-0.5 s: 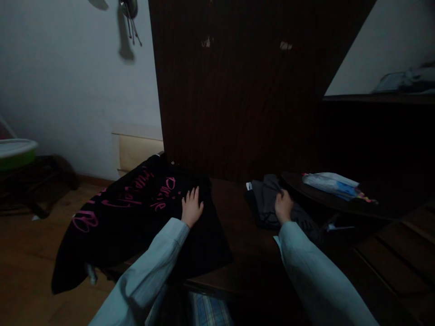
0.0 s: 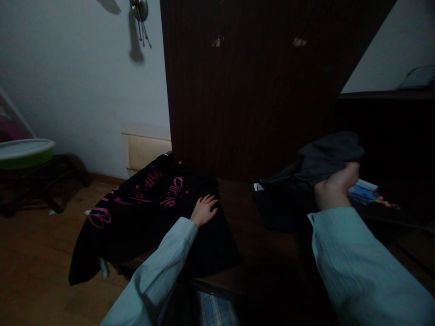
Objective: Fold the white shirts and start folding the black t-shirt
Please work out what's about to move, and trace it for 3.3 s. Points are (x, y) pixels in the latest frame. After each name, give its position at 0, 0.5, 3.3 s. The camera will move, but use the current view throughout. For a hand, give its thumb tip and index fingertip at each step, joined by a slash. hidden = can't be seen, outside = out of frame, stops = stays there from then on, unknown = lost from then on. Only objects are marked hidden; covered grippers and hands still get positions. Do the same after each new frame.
gray t-shirt with black lettering: (282, 209) (265, 213) (349, 174)
left hand: (217, 209)/(219, 201) (213, 201)/(216, 195) (208, 51)/(204, 50)

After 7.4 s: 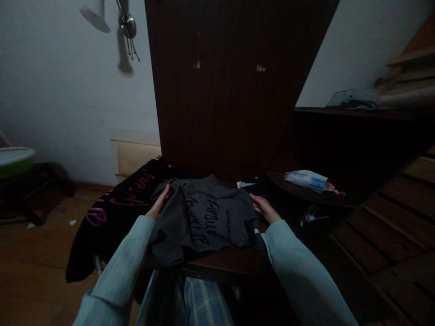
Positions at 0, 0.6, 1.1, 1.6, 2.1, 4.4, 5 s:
gray t-shirt with black lettering: (204, 217) (204, 211) (200, 197) (177, 185) (163, 185) (158, 209) (162, 211)
left hand: (173, 186)/(184, 192) (179, 195)/(181, 198) (169, 189)/(172, 188) unknown
right hand: (248, 196)/(248, 198) (244, 196)/(243, 196) (235, 196)/(234, 196) (215, 186)/(210, 188) (203, 185)/(201, 187) (206, 186)/(209, 200) (198, 188)/(196, 187)

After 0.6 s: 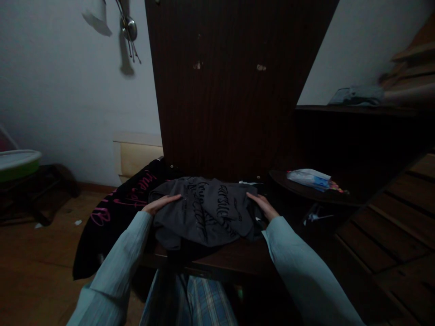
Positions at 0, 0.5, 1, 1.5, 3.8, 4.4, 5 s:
gray t-shirt with black lettering: (206, 211) (202, 197) (179, 185) (165, 186) (161, 209) (164, 211) (156, 204)
left hand: (181, 195)/(183, 198) (171, 189)/(174, 188) unknown
right hand: (246, 195)/(245, 196) (237, 196)/(236, 195) (217, 185)/(212, 188) (205, 185)/(203, 187) (208, 186)/(211, 199) (200, 188)/(198, 187) (184, 183)/(186, 179)

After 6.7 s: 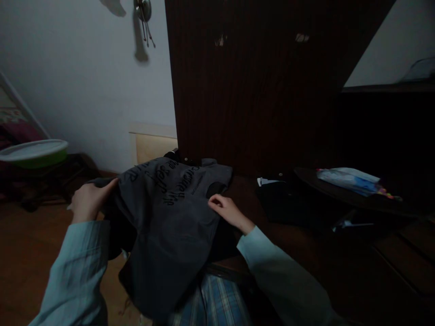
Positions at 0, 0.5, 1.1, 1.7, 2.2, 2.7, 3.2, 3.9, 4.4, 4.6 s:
gray t-shirt with black lettering: (169, 204) (170, 198) (169, 195) (170, 194) (170, 194) (172, 193) (167, 194) stops
left hand: (120, 183)/(101, 191) (180, 183)/(177, 181) (199, 195)/(202, 192) (193, 189)/(196, 196) (192, 184)/(192, 189) (194, 188)/(191, 196) (189, 187)/(189, 199) (207, 199)/(202, 196) (204, 198)/(214, 190) (215, 196)/(216, 192)
right hand: (207, 204)/(207, 206) (200, 222)/(200, 223) (209, 209)/(207, 216) (232, 195)/(237, 193) (205, 225)/(202, 227) (206, 176)/(201, 167) (201, 167)/(199, 169) (261, 196)/(267, 189) (270, 195)/(270, 194) (277, 193)/(278, 192)

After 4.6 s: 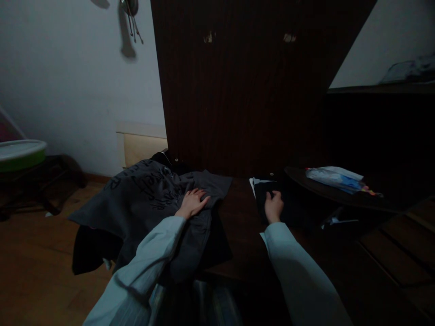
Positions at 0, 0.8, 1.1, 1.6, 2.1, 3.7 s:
black t-shirt with white print: (282, 201) (248, 208) (231, 208) (229, 206) (224, 203) (238, 199)
left hand: (206, 199)/(207, 194) (214, 200)/(212, 203) (212, 198)/(212, 198) unknown
right hand: (268, 193)/(270, 192) (213, 219)/(208, 215) (233, 204)/(239, 193) (255, 186)/(244, 188) (238, 199)/(237, 195) unknown

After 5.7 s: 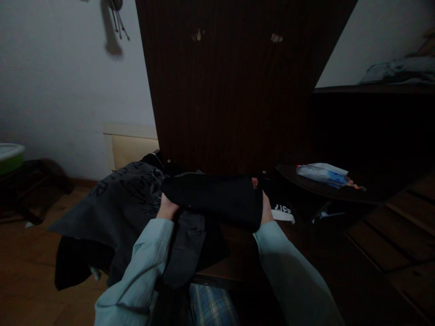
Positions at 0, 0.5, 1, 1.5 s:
black t-shirt with white print: (214, 199) (213, 198) (217, 208) (213, 202)
left hand: (174, 180)/(181, 178) (196, 188)/(195, 187) (197, 186)/(196, 190) (155, 175)/(164, 174)
right hand: (257, 182)/(248, 181) (238, 211)/(229, 213) (237, 200)/(235, 197) unknown

